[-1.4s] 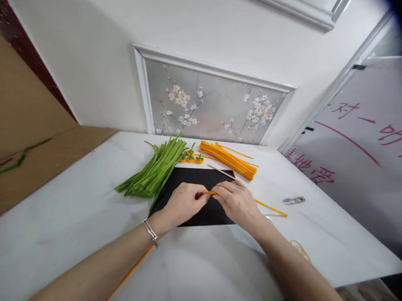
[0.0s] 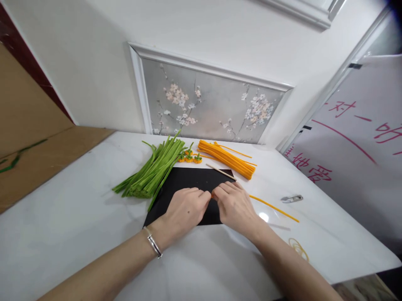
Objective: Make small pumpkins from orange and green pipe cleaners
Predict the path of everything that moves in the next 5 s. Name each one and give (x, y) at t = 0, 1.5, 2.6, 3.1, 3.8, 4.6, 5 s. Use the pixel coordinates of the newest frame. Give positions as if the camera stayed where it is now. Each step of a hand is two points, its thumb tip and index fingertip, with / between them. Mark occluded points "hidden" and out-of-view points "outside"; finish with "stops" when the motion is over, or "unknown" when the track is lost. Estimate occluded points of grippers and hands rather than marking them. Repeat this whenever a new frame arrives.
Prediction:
long orange pipe cleaner: (212, 195) (211, 190) (231, 187) (254, 173) (252, 179) stops
yellow rubber bands: (298, 248) (298, 248) (298, 248) (298, 248) (298, 248) (296, 239) (312, 230)
left hand: (206, 198)/(203, 207) (206, 197)/(208, 200) (194, 189)/(190, 196) (212, 191)/(205, 201) (198, 183)/(199, 181) stops
right hand: (219, 196)/(217, 201) (220, 186)/(220, 188) (239, 186)/(235, 186) (210, 192)/(209, 186) (213, 186)/(211, 177) (300, 239)/(299, 242) (317, 227)/(314, 230)

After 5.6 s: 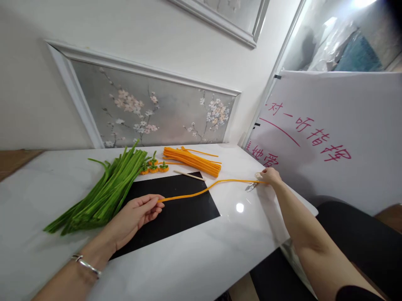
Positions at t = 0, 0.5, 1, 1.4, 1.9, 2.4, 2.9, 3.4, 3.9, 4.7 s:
long orange pipe cleaner: (211, 186) (201, 196) (212, 186) (208, 185) (211, 182) (216, 187) (213, 181) (214, 182) (213, 184) (207, 196)
thin wooden stick: (189, 175) (189, 175) (186, 178) (164, 204) (178, 188) (169, 202) (171, 209) (181, 214) (194, 217) (185, 188)
left hand: (160, 200)/(163, 198) (163, 200)/(161, 204) (160, 202)/(163, 202) (170, 208)/(170, 202) (164, 199)/(170, 202) (164, 203)/(167, 209) (169, 204)/(168, 221) (172, 217)/(170, 230) (175, 219)/(173, 234) (162, 205)/(169, 195)
right hand: (259, 172)/(261, 171) (195, 185)/(191, 186) (185, 177)/(187, 174) (169, 199)/(164, 203) (174, 199)/(169, 200) (182, 195)/(170, 200) (176, 208)/(173, 211) (173, 211)/(178, 212) (181, 204)/(175, 206) (172, 211)/(169, 214)

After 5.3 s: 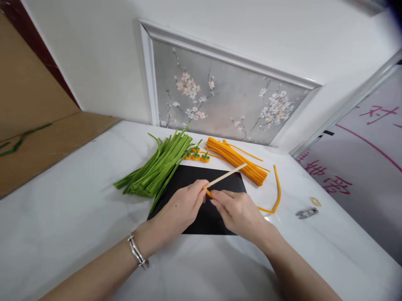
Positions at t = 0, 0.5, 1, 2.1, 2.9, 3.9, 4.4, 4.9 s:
long orange pipe cleaner: (263, 210) (268, 205) (275, 196) (211, 206) (221, 209) (215, 200) (220, 199) (217, 200)
thin wooden stick: (223, 176) (221, 182) (215, 206) (222, 190) (244, 218) (216, 195) (234, 211) (240, 204)
left hand: (204, 191)/(211, 191) (202, 193)/(206, 190) (209, 207)/(216, 197) (195, 196)/(203, 196) (211, 212)/(225, 204) (194, 199)/(208, 200) (205, 203)/(213, 210) (209, 200)/(222, 194)
right hand: (214, 202)/(210, 201) (219, 200)/(215, 202) (219, 195)/(221, 195) (216, 215)/(222, 219) (224, 200)/(225, 206) (221, 201)/(222, 201) (227, 192)/(226, 191) (220, 203)/(225, 212)

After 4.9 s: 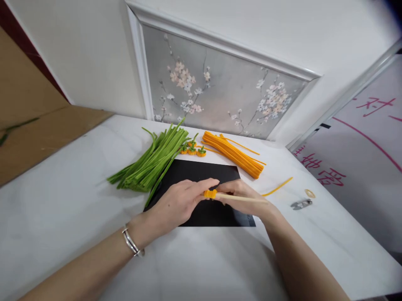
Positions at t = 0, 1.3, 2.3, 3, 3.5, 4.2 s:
long orange pipe cleaner: (211, 194) (223, 216) (226, 223) (233, 230) (235, 230) (203, 196)
thin wooden stick: (234, 197) (220, 177) (223, 179) (225, 177) (223, 177) (213, 183)
left hand: (203, 194)/(216, 188) (202, 188)/(206, 195) (197, 187)/(202, 191) (200, 187)/(205, 187) (202, 183)/(204, 185) (194, 185)/(200, 187)
right hand: (214, 197)/(220, 206) (204, 185)/(207, 184) (204, 185)/(206, 187) (206, 183)/(208, 185) (206, 184)/(208, 186) (208, 201)/(208, 206)

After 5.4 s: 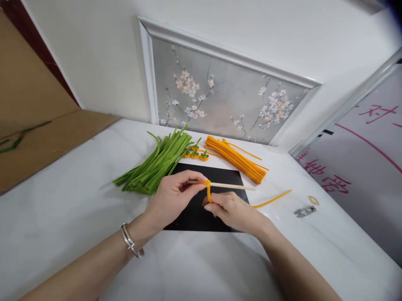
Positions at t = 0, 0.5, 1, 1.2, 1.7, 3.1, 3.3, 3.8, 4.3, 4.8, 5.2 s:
long orange pipe cleaner: (209, 195) (213, 193) (218, 193) (215, 192) (211, 184) (210, 195) (214, 195) (212, 194) (208, 201) (217, 191) (219, 193)
thin wooden stick: (224, 186) (214, 189) (234, 205) (235, 199) (222, 180) hidden (226, 206) (232, 198) (220, 191) (226, 200) (234, 209)
left hand: (202, 184)/(206, 182) (200, 186)/(210, 187) (207, 194)/(214, 195) (206, 191)/(213, 191) (199, 182)/(205, 179) (201, 195)/(209, 198) (206, 197)/(212, 204) (204, 194)/(217, 188) (200, 190)/(208, 192) (213, 201)/(217, 199) (215, 204)/(219, 202)
right hand: (208, 205)/(208, 213) (218, 195)/(216, 197) (225, 185)/(220, 189) (219, 193)/(219, 203) (213, 189)/(212, 195) (215, 194)/(213, 191) (221, 189)/(217, 184) (219, 201)/(218, 209) (212, 210)/(216, 216) (223, 185)/(220, 186) (225, 185)/(221, 185)

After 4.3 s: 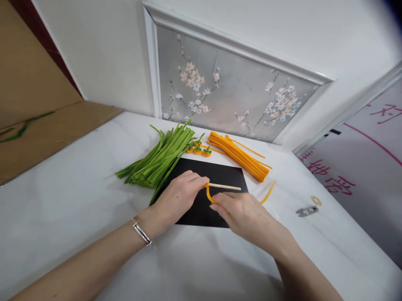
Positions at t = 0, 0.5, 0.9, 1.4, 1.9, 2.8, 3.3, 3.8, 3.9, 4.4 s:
long orange pipe cleaner: (209, 196) (219, 187) (222, 189) (215, 194) (218, 183) (211, 190) (209, 191) (220, 193) (221, 194) (217, 191)
thin wooden stick: (222, 186) (228, 196) (236, 205) (235, 199) (231, 187) (220, 183) (216, 183) (233, 205) (234, 205) (235, 194)
left hand: (202, 185)/(210, 187) (214, 197)/(219, 195) (217, 200)/(221, 198) (213, 195)/(224, 188) (210, 188)/(219, 186) (205, 184)/(211, 184) (205, 184)/(209, 185) (214, 196)/(218, 199) (216, 198)/(221, 200) (211, 191)/(224, 186)
right hand: (214, 205)/(218, 211) (226, 181)/(222, 182) (228, 181)/(223, 181) (217, 201)/(218, 205) (220, 194)/(219, 180) (216, 195)/(216, 197) (224, 194)/(214, 196) (225, 183)/(221, 182) (224, 185)/(221, 187) (220, 195)/(221, 205)

